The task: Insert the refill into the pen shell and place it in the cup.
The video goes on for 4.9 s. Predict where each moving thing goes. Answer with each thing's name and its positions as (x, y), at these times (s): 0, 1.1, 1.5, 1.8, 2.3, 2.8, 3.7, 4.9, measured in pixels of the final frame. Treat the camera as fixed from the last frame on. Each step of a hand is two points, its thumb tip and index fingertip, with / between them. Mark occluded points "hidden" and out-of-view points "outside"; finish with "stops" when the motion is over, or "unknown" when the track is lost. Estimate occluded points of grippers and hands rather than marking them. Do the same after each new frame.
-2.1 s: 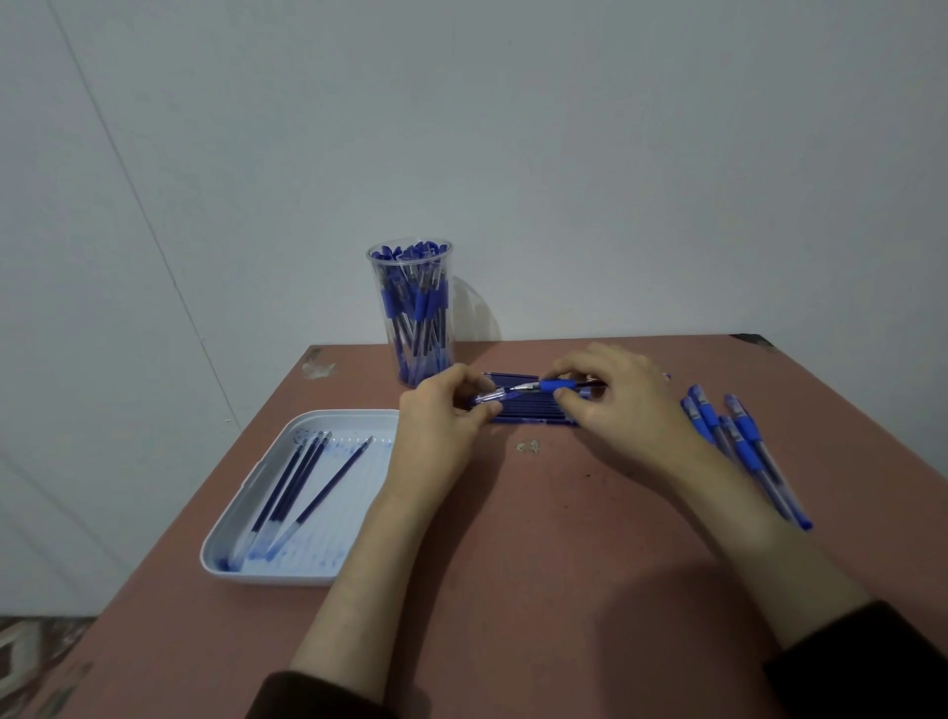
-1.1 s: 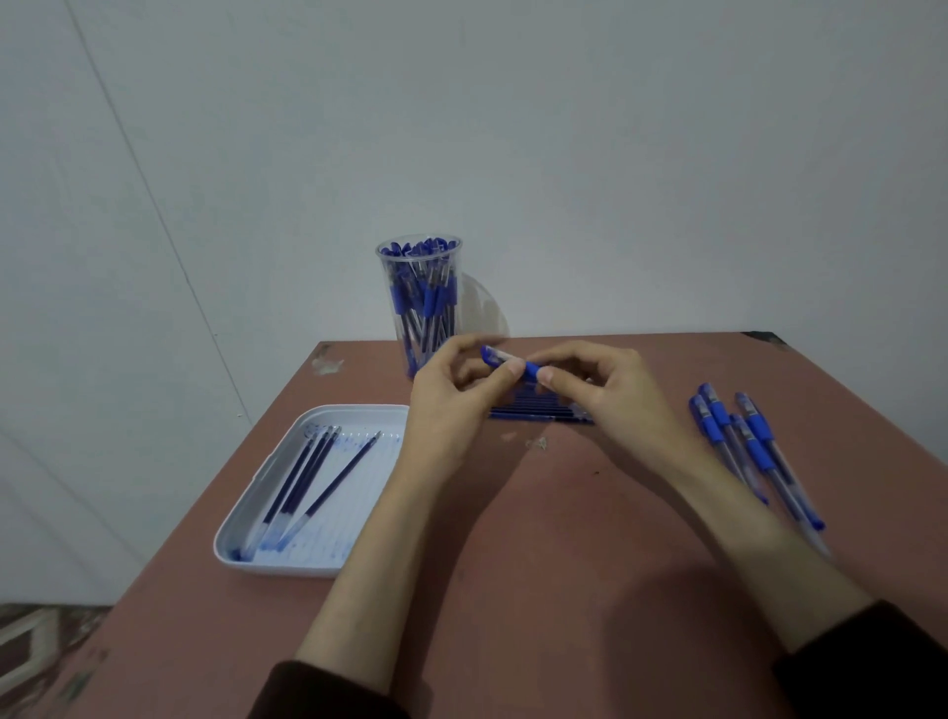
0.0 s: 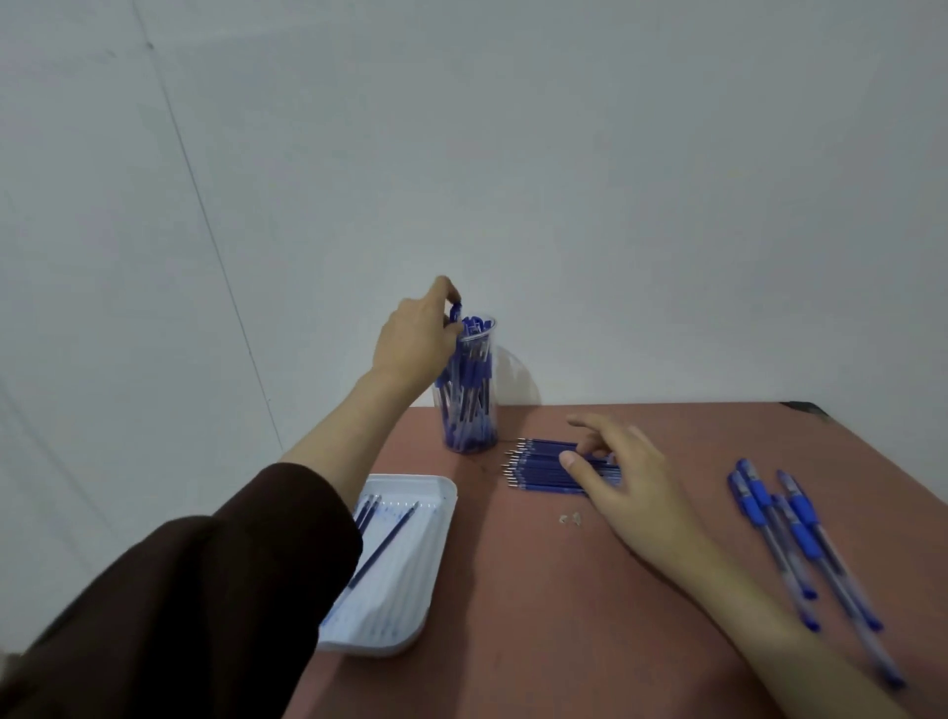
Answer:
blue gel pen: (829, 550) (840, 558) (798, 467) (637, 502) (667, 501) (641, 470) (601, 477) (627, 477)
clear and blue pen cap: (789, 486) (794, 490) (739, 435) (566, 484) (582, 475) (629, 591) stops
small metal pen tip: hidden hidden hidden hidden hidden (585, 426) (563, 430) (538, 464)
left hand: (451, 317)/(451, 299) (613, 473)/(625, 443) (587, 466)/(601, 438) (554, 471)/(566, 450) (558, 471)/(567, 467) (611, 508)/(611, 496) (547, 428)/(558, 412) (540, 431)/(541, 479)
right hand: (564, 455)/(561, 419) (799, 479)/(835, 513) (755, 442)/(763, 442) (561, 481)/(555, 476) (587, 484)/(592, 461) (604, 452)/(589, 441) (579, 452)/(566, 461) (604, 473)/(596, 465)

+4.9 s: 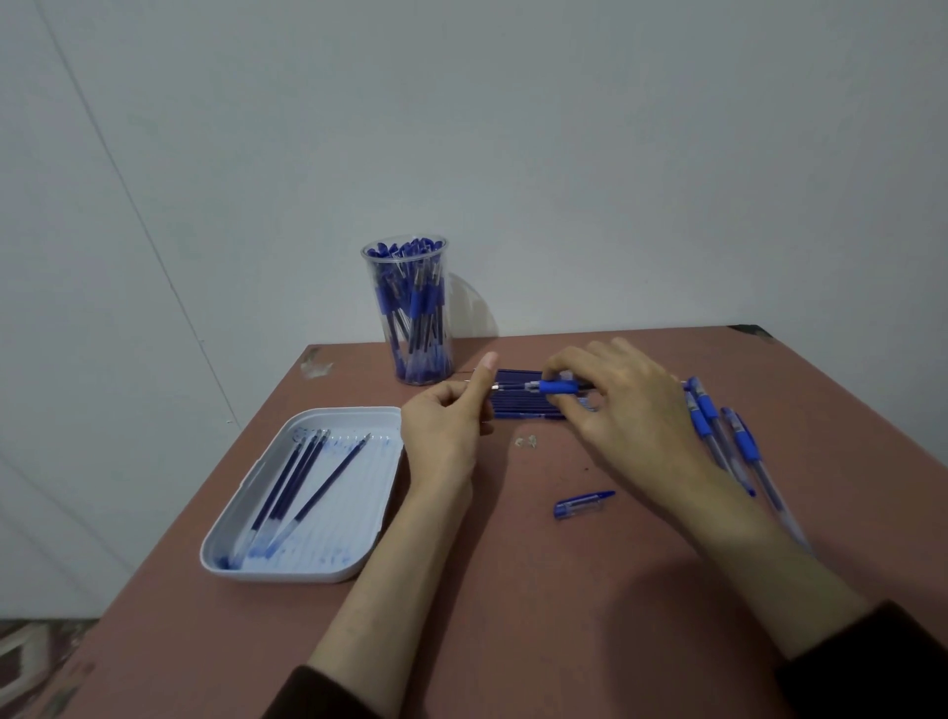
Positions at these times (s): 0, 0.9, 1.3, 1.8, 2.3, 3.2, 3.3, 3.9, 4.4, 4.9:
blue gel pen: (582, 387) (625, 387) (624, 389) (603, 394) (627, 385) (588, 417) (587, 415) (588, 413) (584, 384) (588, 386)
small metal pen tip: (493, 388) (552, 459) (560, 465) stops
blue ink refill: (514, 388) (555, 367) (554, 369) (535, 376) (468, 344) (523, 422) (520, 417) (520, 417) hidden hidden
blue ink refill: (318, 494) (318, 494) (318, 494) (318, 494) (318, 494) (318, 494) (320, 490) (330, 472) (457, 349) (461, 353)
left hand: (495, 353)/(496, 401) (565, 467)/(572, 439) (557, 472)/(581, 436) (541, 383)/(547, 377) (427, 332)/(431, 323) (404, 357)/(403, 326) (380, 369)/(380, 340) (339, 448)/(341, 427) (434, 337)/(433, 333) (437, 342)/(433, 337)
right hand: (560, 393)/(552, 383) (589, 384)/(587, 377) (586, 385)/(584, 377) (559, 399)/(561, 388) (582, 384)/(586, 378) (547, 417)/(542, 420) (546, 412)/(542, 413) (540, 406)/(547, 406) (547, 374)/(542, 376) (552, 375)/(544, 374)

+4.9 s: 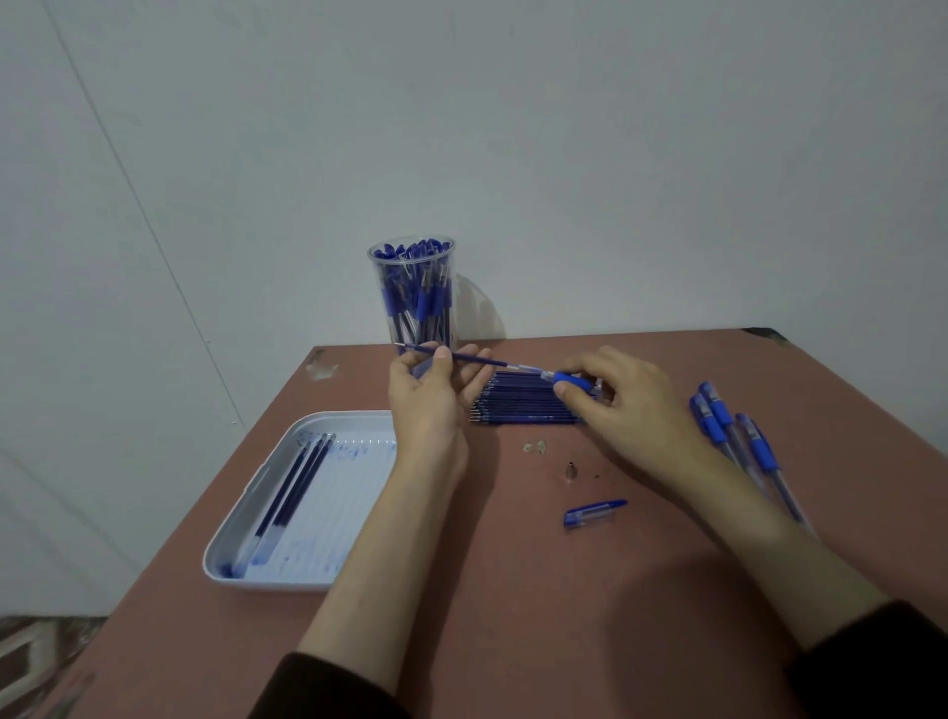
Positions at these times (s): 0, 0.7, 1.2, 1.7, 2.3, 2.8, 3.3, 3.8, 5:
blue gel pen: (598, 391) (594, 366) (607, 360) (589, 380) (577, 385) (577, 387) (577, 406) (574, 416) (619, 368)
clear and blue pen cap: (592, 513) (592, 513) (592, 513) (592, 513) (592, 513) (592, 513) (592, 513) (592, 513) (511, 384)
small metal pen tip: (572, 470) (572, 470) (548, 415) (524, 358) (530, 350) (532, 333) (534, 337) (529, 345) (552, 374)
blue ink refill: (468, 357) (553, 327) (569, 325) (538, 363) (559, 378) (580, 393) (576, 406) (570, 412) (620, 367)
left hand: (444, 345)/(440, 340) (550, 382)/(547, 355) (547, 382)/(551, 369) (524, 360)/(516, 336) (534, 349)/(523, 330) (542, 327)/(541, 334) (538, 350)/(562, 346) (539, 349)/(557, 357) (525, 392)/(521, 377)
right hand: (561, 380)/(553, 378) (569, 349)/(561, 344) (579, 344)/(568, 341) (553, 376)/(543, 370) (543, 363)/(526, 367) (546, 355)/(527, 363) (553, 360)/(542, 376) (549, 368)/(543, 375) (587, 375)/(565, 369)

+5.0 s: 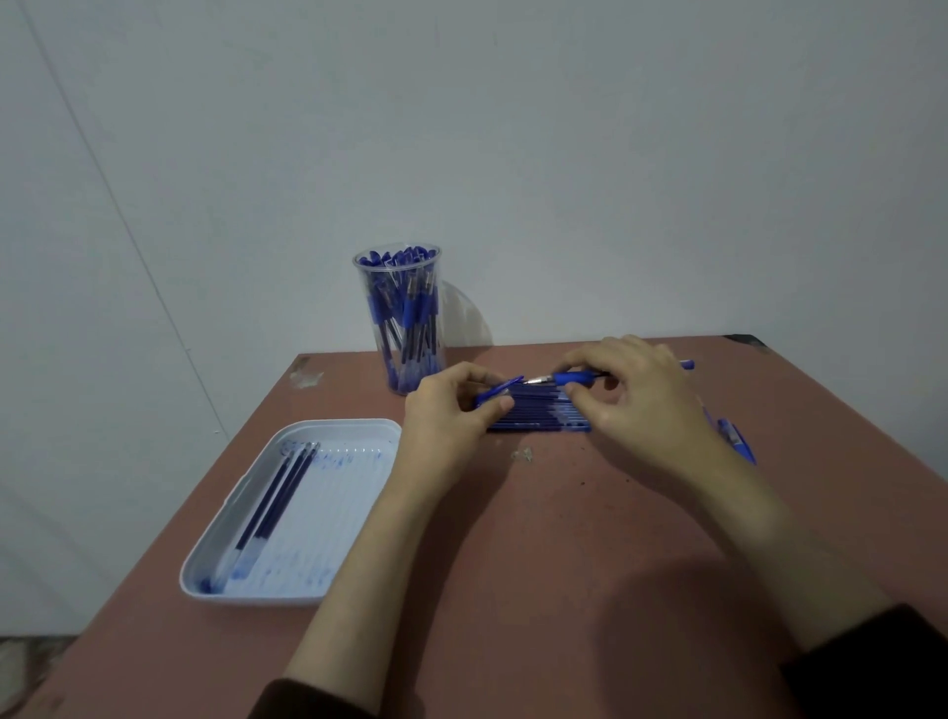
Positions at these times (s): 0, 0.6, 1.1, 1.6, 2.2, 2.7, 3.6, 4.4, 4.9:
blue gel pen: (604, 375) (581, 393) (576, 401) (533, 343) (387, 223) (398, 303) hidden hidden hidden
clear and blue pen cap: (498, 391) (512, 405) (510, 410) (476, 323) (378, 163) (386, 256) hidden hidden hidden
blue ink refill: (604, 375) (587, 391) (580, 399) hidden hidden hidden hidden hidden hidden
blue gel pen: (747, 457) (747, 457) (747, 457) (747, 457) (747, 457) (747, 457) (747, 457) (660, 381) (574, 431)
clear and blue pen cap: (729, 431) (729, 431) (729, 431) (729, 431) (729, 431) (729, 431) (729, 431) (575, 364) (500, 416)
left hand: (512, 399)/(507, 385) (535, 415)/(537, 396) (529, 419)/(528, 398) (420, 298)/(399, 268) (431, 296)/(375, 259) (430, 298)/(376, 261) (539, 408)/(554, 386) (503, 404)/(515, 385) (512, 407)/(524, 401)
right hand: (573, 383)/(551, 376) (544, 400)/(545, 355) (540, 407)/(546, 369) (517, 343)/(496, 332) (388, 207)/(384, 184) (397, 248)/(387, 253) (690, 380)/(675, 368) (569, 362)/(576, 363) (514, 408)/(504, 404)

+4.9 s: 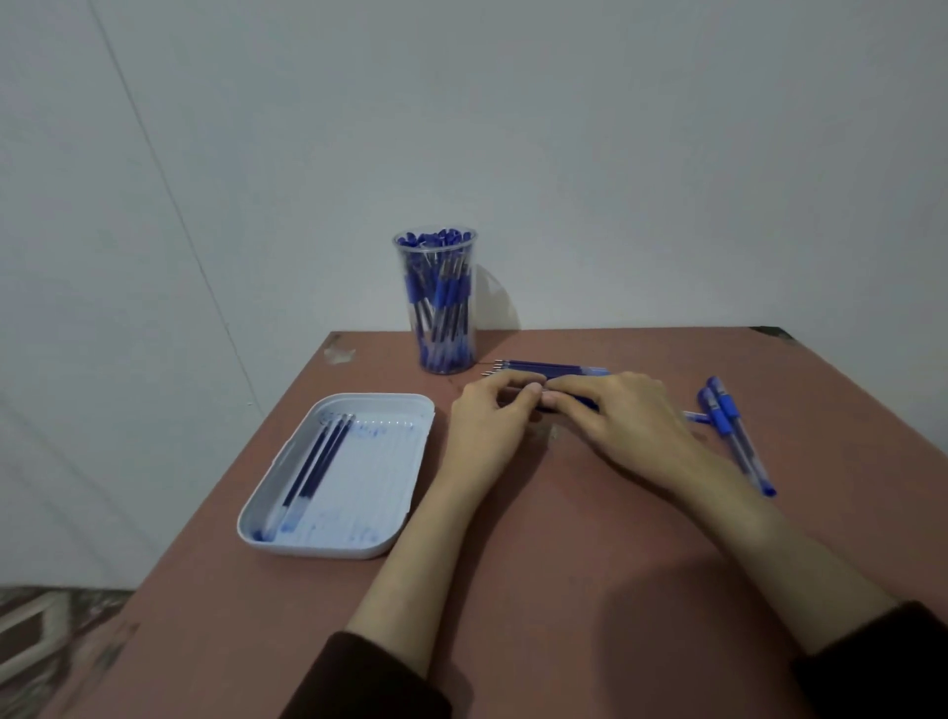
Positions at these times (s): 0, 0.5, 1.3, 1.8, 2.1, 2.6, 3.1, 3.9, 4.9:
blue gel pen: (607, 406) (655, 377) (590, 410) (591, 389) (593, 391) (630, 376) (629, 379) (646, 374) (597, 342)
clear and blue pen cap: (530, 394) (553, 428) (592, 483) stops
small metal pen tip: hidden (591, 351) (536, 344) (543, 342) (537, 348) (559, 399) (581, 449) stops
blue ink refill: hidden hidden hidden hidden hidden (584, 339) (577, 346) (532, 353) (554, 348)
left hand: (541, 386)/(553, 381) (549, 406)/(554, 396) (543, 353)/(567, 345) (521, 335)/(531, 330) (536, 358)/(524, 327) (569, 425)/(571, 400) (589, 440)/(593, 420) (484, 342)/(485, 343) (461, 344)/(462, 336)
right hand: (543, 387)/(532, 384) (617, 373)/(603, 356) (564, 377)/(532, 392) (562, 361)/(549, 364) (560, 371)/(550, 368) (601, 357)/(595, 353) (592, 361)/(586, 358) (622, 380)/(606, 369) (568, 349)/(567, 353)

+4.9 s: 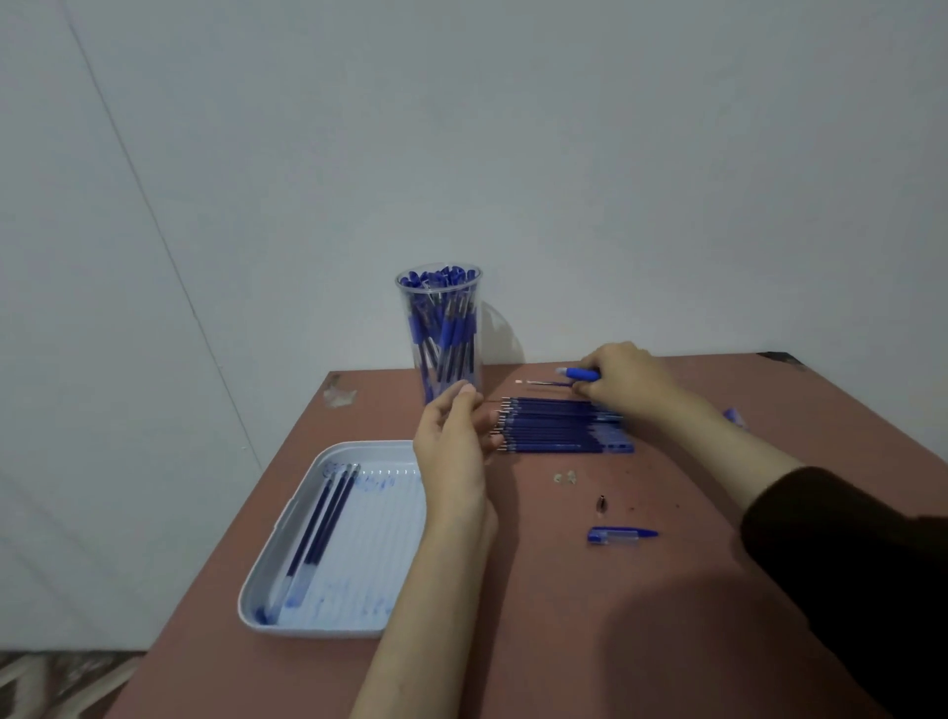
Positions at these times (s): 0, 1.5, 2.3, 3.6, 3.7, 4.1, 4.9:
blue gel pen: (610, 379) (613, 432) (623, 424) (649, 405) (649, 405) (623, 422) (615, 428)
small metal pen tip: (601, 504) (601, 504) (601, 504) (611, 497) (609, 499) (544, 394) (563, 404)
blue ink refill: (302, 540) (331, 518) (485, 389) (649, 401) (649, 400) (577, 394) hidden
left hand: (471, 388)/(473, 380) (322, 506)/(312, 518) (503, 388)/(491, 377) (621, 494)/(620, 475) (617, 497)/(616, 487) (542, 398)/(538, 382) (566, 405)/(542, 361)
right hand: (578, 385)/(576, 388) (583, 431)/(569, 422) (589, 418)/(573, 412) (632, 368)/(605, 363) (631, 369)/(605, 363) (591, 412)/(575, 408) (579, 415)/(580, 420)

